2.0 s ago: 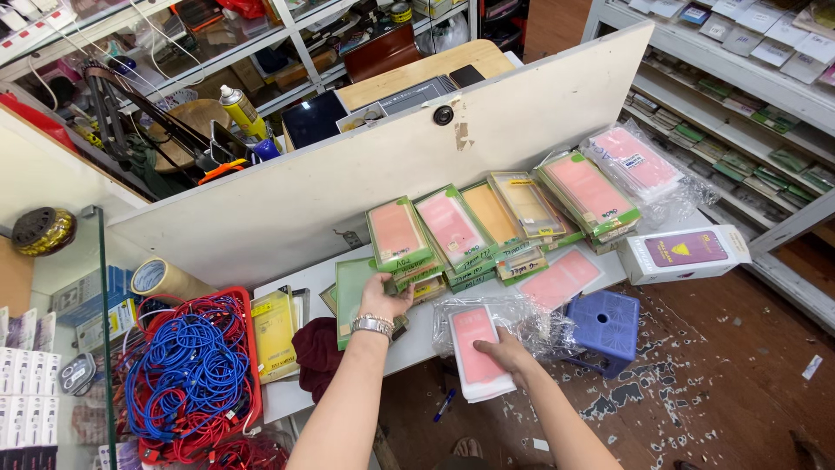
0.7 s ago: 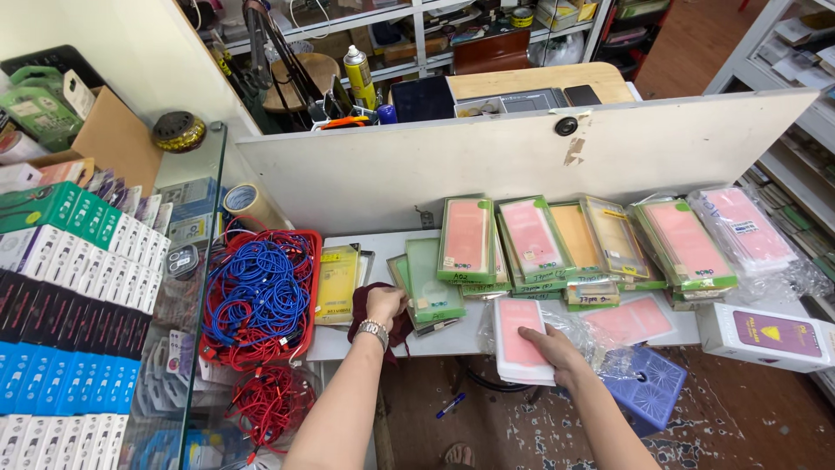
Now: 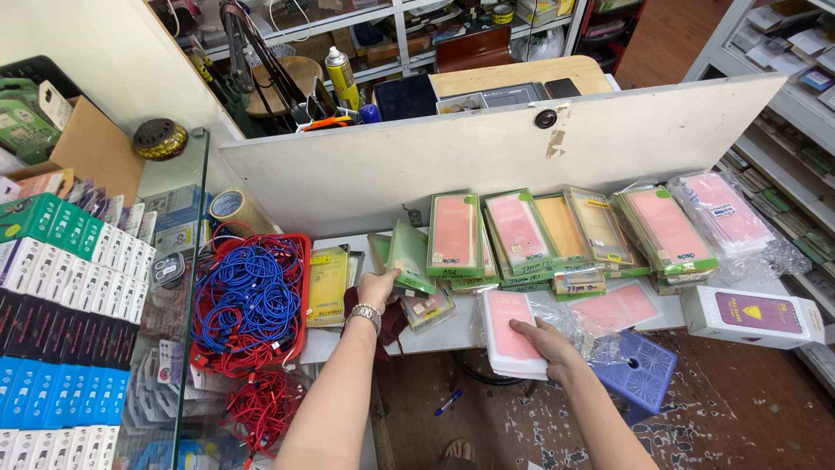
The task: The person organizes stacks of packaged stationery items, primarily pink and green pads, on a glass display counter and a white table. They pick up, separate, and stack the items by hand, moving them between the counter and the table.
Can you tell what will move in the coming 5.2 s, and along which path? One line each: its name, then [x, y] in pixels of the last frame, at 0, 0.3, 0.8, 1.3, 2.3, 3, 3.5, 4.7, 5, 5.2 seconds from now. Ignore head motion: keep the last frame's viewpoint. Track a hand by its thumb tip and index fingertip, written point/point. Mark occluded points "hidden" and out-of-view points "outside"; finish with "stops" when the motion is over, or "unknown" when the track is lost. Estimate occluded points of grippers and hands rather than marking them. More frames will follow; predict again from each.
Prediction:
stack of pink pads with white edges: [513, 332] [515, 331] [494, 337] [648, 366] [704, 356] [677, 344] [720, 347] [686, 309] [648, 296] [611, 303]
clear plastic bag: [574, 329] [574, 329] [574, 329] [574, 329] [640, 311] [721, 320] [811, 312] [805, 320] [779, 316] [738, 322]
translucent green flat case: [411, 257] [414, 261] [421, 272] stops
left hand: [399, 270]/[392, 282] [404, 281]/[398, 293] [478, 291]/[470, 287] [600, 394]/[594, 323] [578, 282]/[571, 277] [748, 386]/[743, 328] [699, 310]/[666, 281] [688, 307]/[657, 285] [663, 307]/[639, 293] [623, 306]/[612, 300]
right hand: [513, 324]/[514, 319] [515, 322]/[515, 321] [499, 328]/[506, 315] [656, 358]/[645, 354] [716, 354]/[703, 332] [681, 342]/[670, 303] [723, 354]/[723, 308] [734, 336]/[732, 315] [704, 327]/[711, 317] [686, 326]/[682, 312]

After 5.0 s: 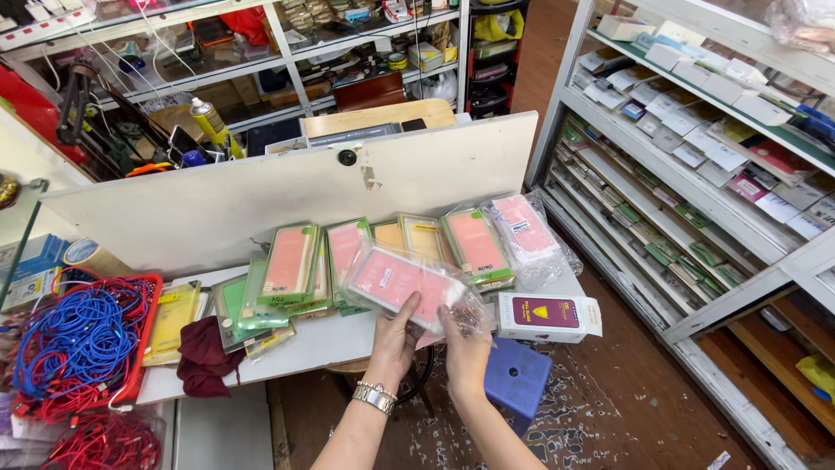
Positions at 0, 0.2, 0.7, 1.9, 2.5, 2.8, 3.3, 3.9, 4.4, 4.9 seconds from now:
stack of pink pads with white edges: [407, 290] [378, 299] [368, 323] [470, 368] [478, 378] [471, 350] [435, 349] [417, 347] [544, 330] [810, 345]
clear plastic bag: [411, 290] [396, 299] [382, 318] [470, 354] [477, 373] [472, 347] [437, 348] [419, 347] [544, 330] [810, 345]
left hand: [417, 297]/[414, 289] [398, 301]/[400, 297] [368, 322]/[374, 318] [466, 355]/[464, 337] [468, 345]/[462, 339] [470, 340]/[461, 327] [420, 310]/[427, 307] [412, 307]/[417, 302] [543, 298]/[538, 291] [791, 308]/[785, 308]
right hand: [442, 311]/[458, 302] [423, 311]/[429, 300] [396, 337]/[396, 318] [493, 323]/[489, 314] [475, 406]/[495, 351] [485, 372]/[491, 336] [460, 330]/[473, 322] [446, 317]/[443, 306] [566, 302]/[567, 297] outside/[832, 334]

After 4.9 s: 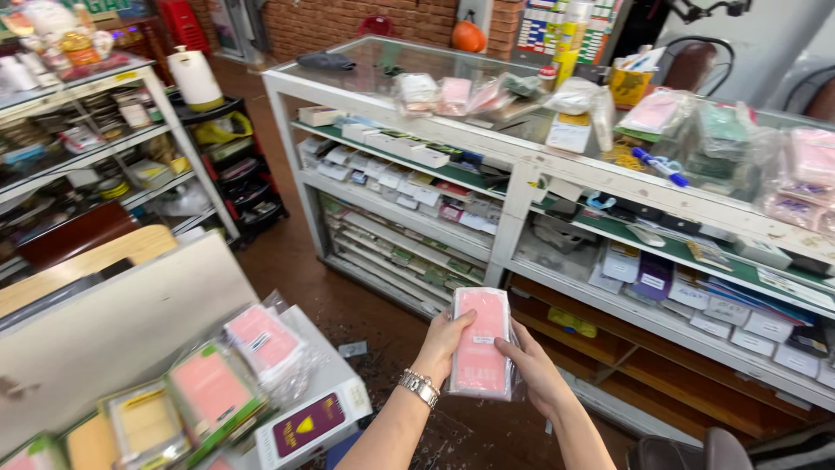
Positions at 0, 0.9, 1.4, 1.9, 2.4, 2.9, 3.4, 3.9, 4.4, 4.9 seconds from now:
stack of pink pads with white edges: [481, 342] [519, 146] [525, 124] stops
clear plastic bag: [481, 342] [519, 146] [525, 124] stops
left hand: [473, 312]/[476, 309] [511, 153]/[505, 145] [512, 133]/[506, 131] [463, 192]/[463, 192] [387, 258]/[390, 256] [273, 362]/[278, 356] [196, 436]/[201, 425] outside outside outside
right hand: [498, 338]/[502, 318] [520, 163]/[535, 136] [520, 153]/[522, 133] [477, 186]/[475, 175] [403, 255]/[398, 247] [287, 366]/[282, 354] [218, 429]/[209, 416] [126, 469]/[127, 454] outside outside

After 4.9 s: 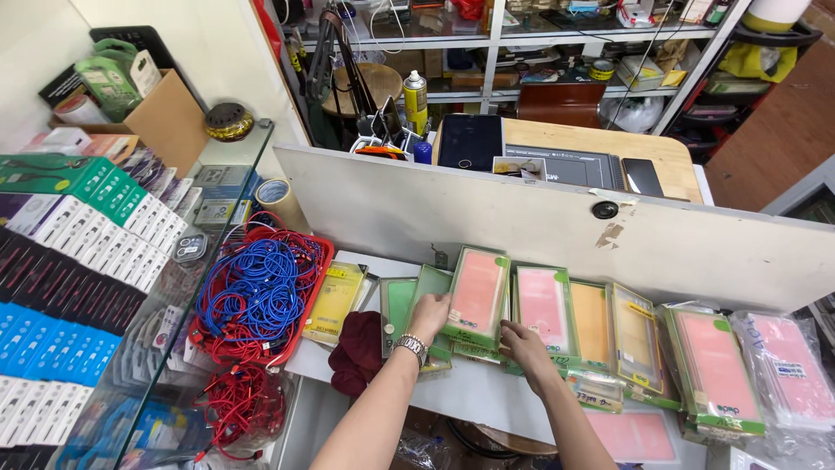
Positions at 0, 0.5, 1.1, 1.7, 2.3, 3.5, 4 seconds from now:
green box of pink pads marked A02: [476, 295] [504, 281] [566, 319] outside outside outside outside
left hand: [450, 295]/[448, 301] [481, 273]/[482, 282] [539, 314]/[537, 314] outside outside outside outside
right hand: [505, 329]/[502, 323] [538, 301]/[528, 304] [604, 349]/[588, 341] outside outside outside outside

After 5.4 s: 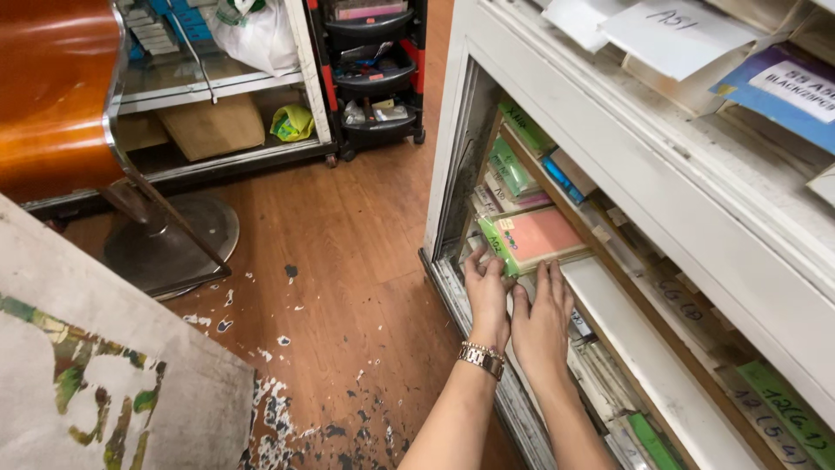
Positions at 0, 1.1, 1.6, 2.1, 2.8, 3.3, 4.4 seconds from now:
green box of pink pads marked A02: [532, 238] [549, 108] hidden hidden hidden hidden hidden
left hand: [499, 259]/[488, 244] [395, 189]/[423, 176] unknown
right hand: [518, 287]/[547, 260] [441, 233]/[462, 196] unknown

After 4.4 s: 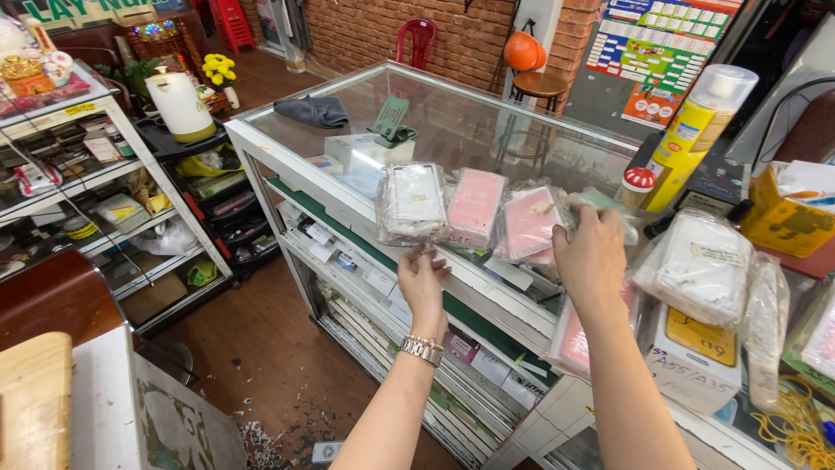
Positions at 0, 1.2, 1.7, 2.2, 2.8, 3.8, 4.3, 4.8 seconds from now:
bagged white pad pack: [414, 198] [486, 192] stops
bagged pink pad pack with white sticker: hidden [412, 205] [410, 218] [418, 244] [414, 258] [445, 239] [412, 219] [407, 205]
bagged pink pad pack with handwriting: hidden hidden hidden hidden hidden [384, 232] [366, 234] hidden
loosely bagged pink pad pack: [531, 223] [513, 221] stops
left hand: [424, 253]/[425, 245] [401, 235]/[399, 242] [394, 259]/[396, 263] [390, 276]/[388, 266] [401, 295]/[396, 263] [373, 269]/[367, 260] [352, 268]/[346, 260] [388, 232]/[371, 227]
right hand: [560, 224]/[575, 203] [486, 232]/[496, 211] [432, 245]/[444, 251] [446, 270]/[446, 267] [446, 291]/[445, 275] [487, 263]/[472, 260] [445, 243]/[438, 236] [433, 245]/[443, 230]

